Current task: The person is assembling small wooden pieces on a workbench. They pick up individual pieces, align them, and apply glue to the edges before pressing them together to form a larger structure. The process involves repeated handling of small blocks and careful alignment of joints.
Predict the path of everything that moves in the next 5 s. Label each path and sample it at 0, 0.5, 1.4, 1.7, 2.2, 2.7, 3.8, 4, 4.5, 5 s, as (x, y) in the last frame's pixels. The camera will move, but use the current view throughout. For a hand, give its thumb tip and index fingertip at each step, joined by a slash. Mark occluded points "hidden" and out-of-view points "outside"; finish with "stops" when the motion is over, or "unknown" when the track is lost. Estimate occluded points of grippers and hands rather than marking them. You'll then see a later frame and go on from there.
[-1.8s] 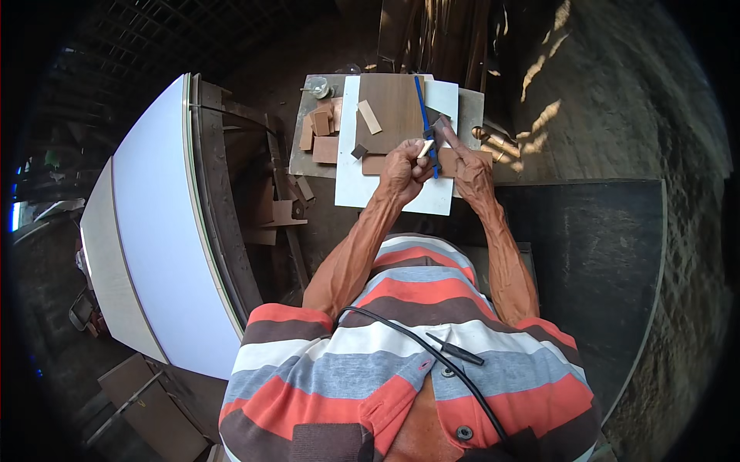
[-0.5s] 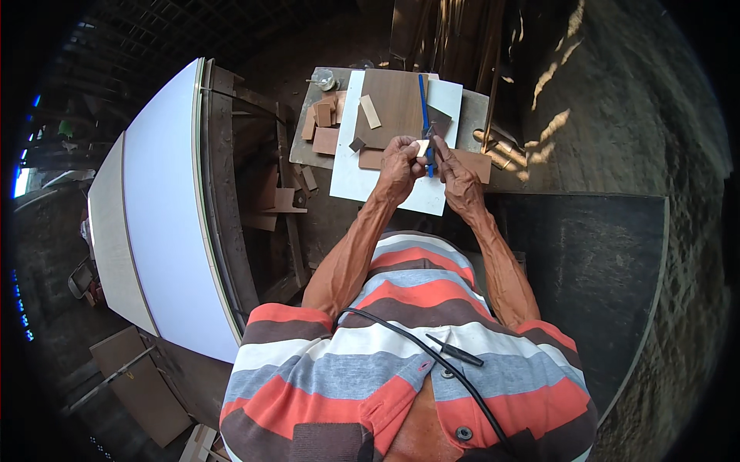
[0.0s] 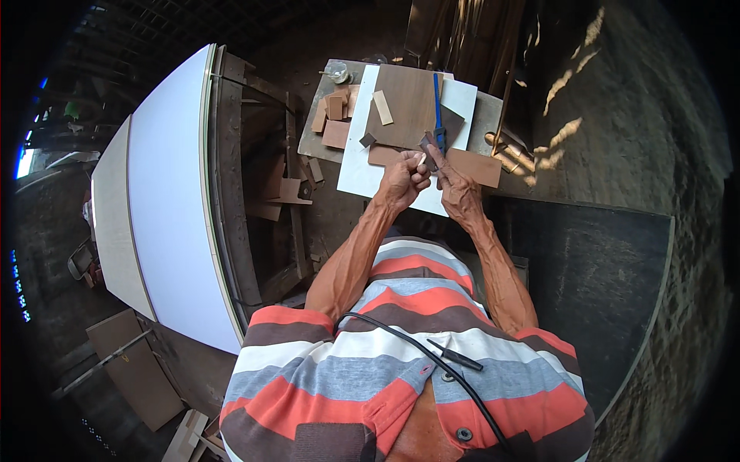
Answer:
folded reddish sandpaper: (430, 148) (440, 167) (429, 123) (437, 128) (426, 145) (411, 138) (477, 131) (453, 125) (481, 125) (391, 130)
small pale square wood piece: (421, 159) (405, 141) (398, 126) stops
brown rectangular wood piece: (319, 115) (319, 115) (319, 115) (320, 112) (304, 115) (343, 108) (437, 161) (434, 150) (410, 143) (401, 119)
left hand: (418, 156)/(418, 158) (403, 138)/(400, 139) (331, 133)/(315, 127) (330, 135)/(313, 125) (306, 133)/(314, 128) (364, 123)/(369, 123) (436, 182)/(435, 188) (435, 174)/(437, 181) (421, 136)/(427, 141) (392, 122)/(407, 119)
right hand: (444, 176)/(433, 148) (441, 181)/(439, 177) (433, 132)/(437, 130) (435, 138)/(436, 141) (426, 150)/(429, 154) (408, 142)/(411, 142) (482, 152)/(470, 128) (470, 159)/(450, 131) (485, 143)/(481, 108) (426, 155)/(404, 120)

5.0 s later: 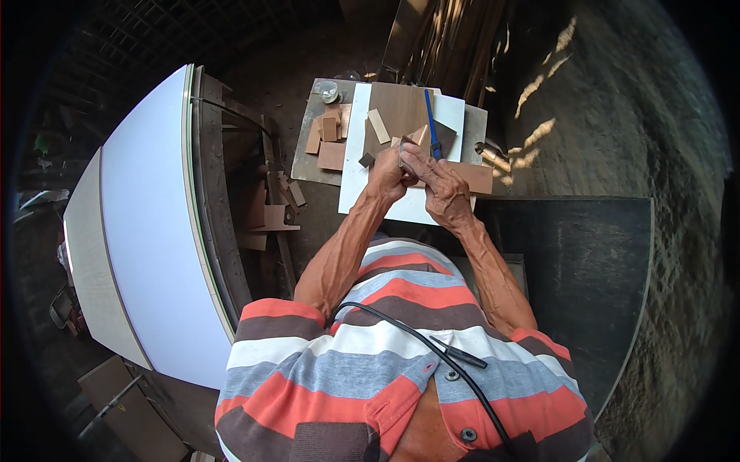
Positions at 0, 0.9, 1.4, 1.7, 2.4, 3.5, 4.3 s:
folded reddish sandpaper: (408, 150) (452, 140) (410, 126) (413, 126) (441, 141) (438, 157) (426, 156)
brown rectangular wood piece: (414, 139) (388, 150) (403, 148) (406, 151) (387, 148) (390, 145) (379, 137)
left hand: (400, 141)/(411, 137) (384, 134)/(406, 146) (407, 154)/(408, 160) (406, 157)/(407, 167) (376, 134)/(377, 127) (386, 130)/(398, 141) (370, 129)/(382, 126)
right hand: (441, 172)/(422, 140) (456, 154)/(448, 125) (431, 157)/(413, 126) (442, 155)/(423, 123) (453, 166)/(441, 132) (446, 173)/(452, 131) (430, 174)/(440, 136)

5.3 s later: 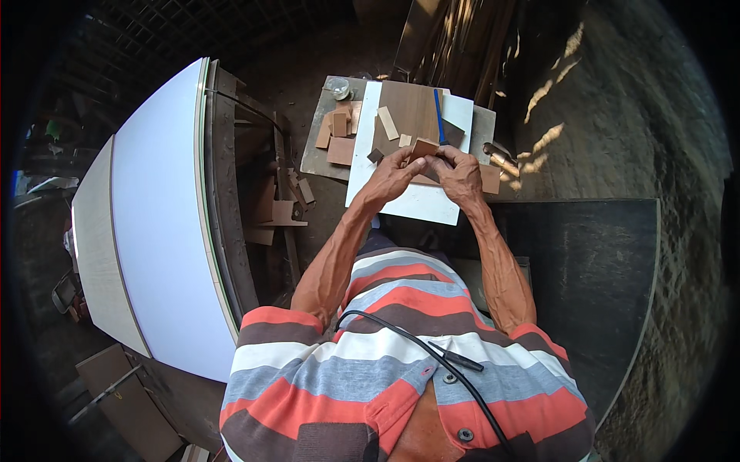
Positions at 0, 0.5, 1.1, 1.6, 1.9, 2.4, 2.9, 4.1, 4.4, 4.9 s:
folded reddish sandpaper: (441, 158) (432, 137) (446, 126) (453, 124) (472, 113) (452, 117) (459, 106) (480, 217) (471, 216) (479, 220)
brown rectangular wood piece: (423, 151) (425, 151) (437, 148) (431, 141) (431, 138) (438, 140) (421, 129) (342, 140) (343, 131) (343, 128)
left hand: (422, 155)/(423, 158) (418, 141)/(427, 140) (429, 139)/(435, 134) (416, 133)/(426, 143) (415, 131)/(428, 138) (426, 136)/(431, 134) (409, 133)/(424, 137) (350, 157)/(347, 155) (350, 147)/(338, 141) (348, 152)/(338, 145)
right hand: (431, 160)/(429, 151) (451, 160)/(439, 131) (458, 156)/(447, 122) (457, 156)/(451, 121) (475, 142)/(471, 107) (465, 145)/(453, 115) (466, 137)/(454, 104) (478, 226)/(478, 226) (469, 220)/(465, 221) (475, 223)/(474, 228)

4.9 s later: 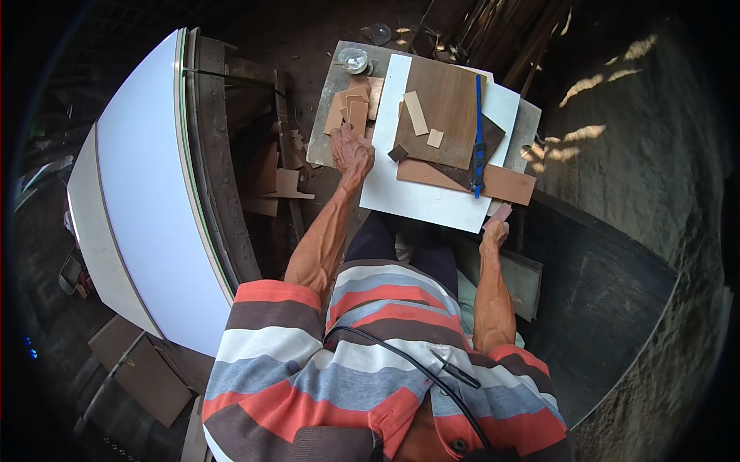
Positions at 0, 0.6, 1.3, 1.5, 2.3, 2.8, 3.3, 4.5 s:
folded reddish sandpaper: (498, 216) (497, 214) (497, 213) (498, 213) (496, 183) (485, 152) (483, 150) (534, 183)
large brown woodgrain board: (439, 112) (439, 112) (439, 112) (438, 115) (442, 116) (445, 119) (444, 115) (498, 147)
long blue cutting tool: (479, 137) (479, 137) (479, 137) (479, 137) (479, 137) (485, 135) (484, 135) (533, 183)
dark brown sheet: (476, 149) (476, 149) (476, 149) (476, 149) (476, 149) (470, 168) (469, 164) (476, 186)
narrow brown wood piece: hidden (401, 111) (401, 111) (401, 111) (401, 111) (398, 111) (398, 111) (425, 118)
left hand: (363, 139)/(350, 128) (403, 142)/(388, 128) (394, 121)/(398, 101) (387, 119)/(391, 103) (405, 129)/(385, 117) (414, 138)/(403, 123) (415, 135)/(401, 121) (427, 119)/(412, 104)
right hand: (495, 219)/(492, 222) (492, 215)/(492, 217) (492, 215)/(496, 216) (493, 213)/(497, 213) (490, 191)/(492, 194) (481, 160)/(483, 168) (480, 151)/(478, 160) (533, 187)/(532, 191)

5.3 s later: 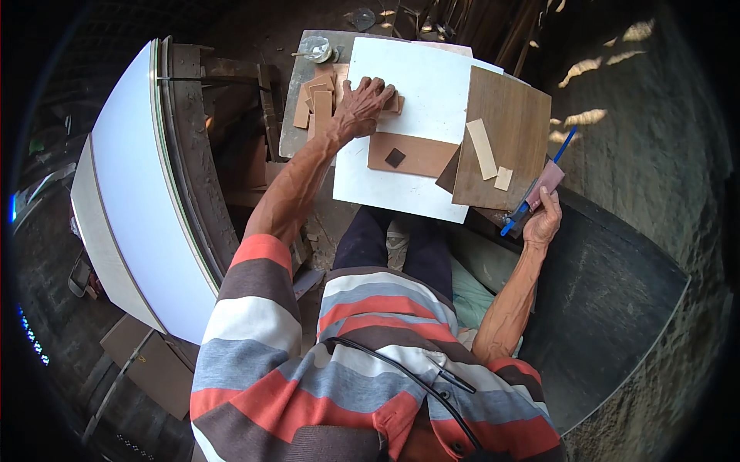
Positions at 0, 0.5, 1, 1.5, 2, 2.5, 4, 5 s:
folded reddish sandpaper: (545, 185) (543, 172) (539, 170) (517, 135) (486, 111) (499, 123) (475, 187) (440, 154)
large brown woodgrain board: (503, 140) (501, 126) (495, 125) (469, 99) (437, 82) (431, 76) stops
long blue cutting tool: (542, 184) (538, 172) (534, 170) (513, 135) (485, 109) (487, 102) stops
dark brown sheet: (465, 187) (460, 173) (454, 173) (452, 160) (458, 140) (450, 132) stops
wide brown wood piece: (386, 102) (387, 105) (389, 114) (393, 150) (387, 145) (387, 145) (387, 145) (406, 167)
narrow brown wood piece: (394, 106) (393, 120) (397, 121) (405, 157) (405, 160) (405, 160) (394, 147) hidden
left hand: (369, 116)/(388, 89) (380, 126)/(388, 100) (379, 128)/(388, 103) (386, 155)/(388, 121) (394, 100)/(394, 99) (390, 93)/(384, 88) (366, 134)/(359, 115) (401, 142)/(402, 143)
right hand: (543, 188)/(542, 189) (542, 174)/(540, 176) (539, 172)/(536, 175) (515, 138)/(514, 144) (485, 113)/(484, 121) (496, 125)/(492, 129) (469, 193)/(469, 200) (445, 172)/(440, 142)

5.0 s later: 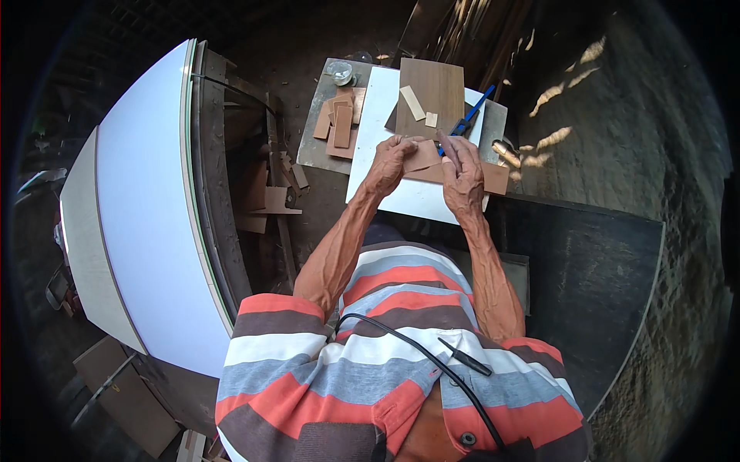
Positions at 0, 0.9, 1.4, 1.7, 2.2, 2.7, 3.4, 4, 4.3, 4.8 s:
folded reddish sandpaper: (446, 147) (494, 156) (483, 138) (495, 143) (456, 129) (463, 140) (505, 133) (454, 131) (503, 133) (465, 135)
wide brown wood piece: (421, 156) (468, 161) (459, 154) (455, 147) (448, 151) (443, 146) (471, 152) (451, 149) (452, 140) (458, 133)
left hand: (414, 141)/(414, 144) (424, 118)/(461, 125) (410, 103)/(452, 114) (404, 96)/(447, 112) (406, 92)/(446, 108) (403, 102)/(438, 120) (433, 93)/(451, 103) (414, 88)/(446, 105) (404, 98)/(447, 107) (439, 117)/(432, 99)
right hand: (451, 160)/(446, 137) (495, 185)/(498, 151) (488, 180)/(487, 139) (489, 178)/(488, 133) (479, 179)/(482, 133) (491, 186)/(488, 138) (483, 166)/(497, 119) (481, 178)/(479, 126) (498, 168)/(514, 126) (474, 182)/(484, 140)

